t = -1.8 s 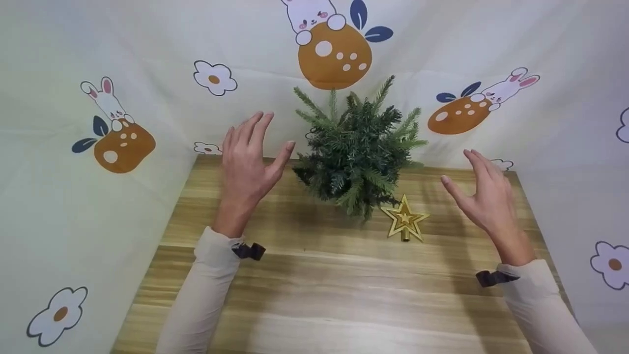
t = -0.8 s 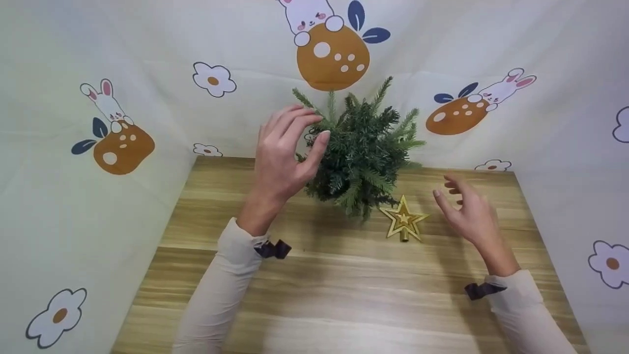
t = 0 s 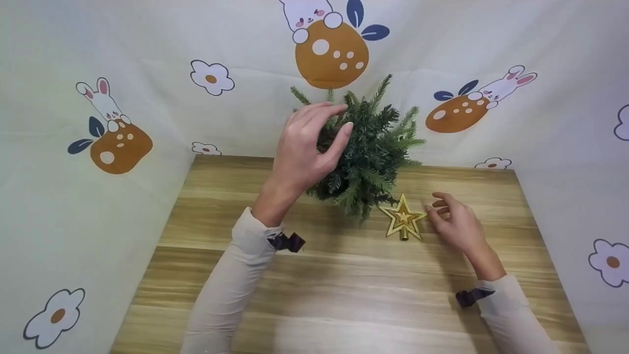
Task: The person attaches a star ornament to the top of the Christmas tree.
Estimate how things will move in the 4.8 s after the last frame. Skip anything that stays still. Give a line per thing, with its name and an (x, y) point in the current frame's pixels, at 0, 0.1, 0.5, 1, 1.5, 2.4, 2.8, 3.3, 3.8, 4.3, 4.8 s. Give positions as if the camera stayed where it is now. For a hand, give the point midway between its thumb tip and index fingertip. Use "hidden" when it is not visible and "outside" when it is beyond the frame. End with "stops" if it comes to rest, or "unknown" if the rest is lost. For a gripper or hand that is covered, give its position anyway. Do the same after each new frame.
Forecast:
left hand: (345, 120) (348, 119) (352, 121) (355, 121) (356, 131) stops
right hand: (426, 203) (425, 205) (421, 210) (417, 217) (409, 222) (410, 227) (409, 229) (408, 237) (406, 235) (407, 230) (413, 223)

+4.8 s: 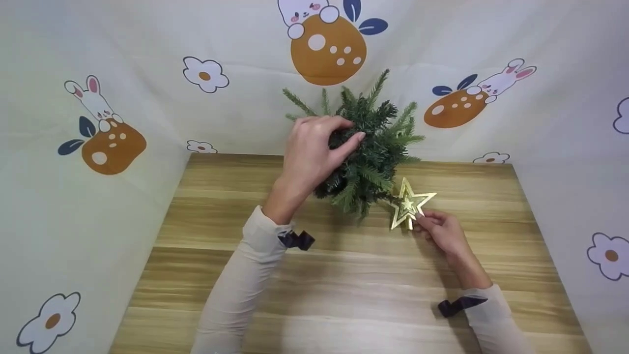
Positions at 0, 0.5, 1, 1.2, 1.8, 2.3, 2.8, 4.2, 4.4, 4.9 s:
gold star tree topper: (408, 206) (412, 197) (412, 196) (413, 195) (423, 183) (434, 175) (443, 166) (461, 143) (461, 141) (459, 134)
right hand: (412, 219) (415, 215) (416, 212) (416, 212) (425, 203) (435, 195) (445, 188) (463, 168) (463, 167) (462, 160)

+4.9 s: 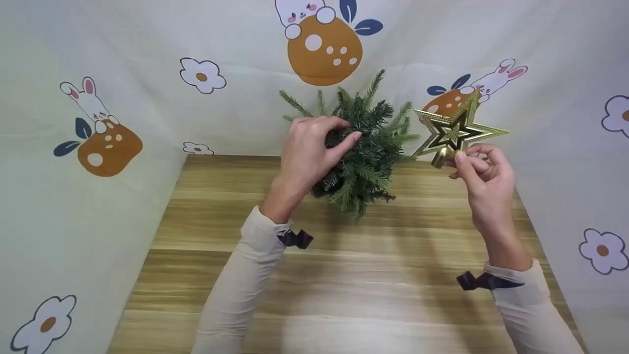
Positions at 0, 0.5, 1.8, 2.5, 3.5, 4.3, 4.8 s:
gold star tree topper: (454, 133) (449, 127) (420, 118) (403, 105) (397, 76) (383, 59) (374, 54)
right hand: (457, 158) (452, 152) (423, 146) (406, 132) (399, 103) (387, 88) (380, 82)

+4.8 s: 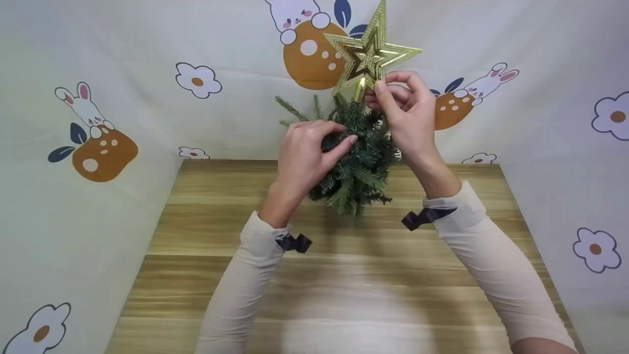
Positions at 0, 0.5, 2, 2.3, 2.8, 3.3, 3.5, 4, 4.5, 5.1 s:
gold star tree topper: (369, 59) (361, 56) (361, 71) (362, 73) (364, 74) (363, 77) stops
right hand: (375, 86) (370, 82) (371, 95) (371, 98) stops

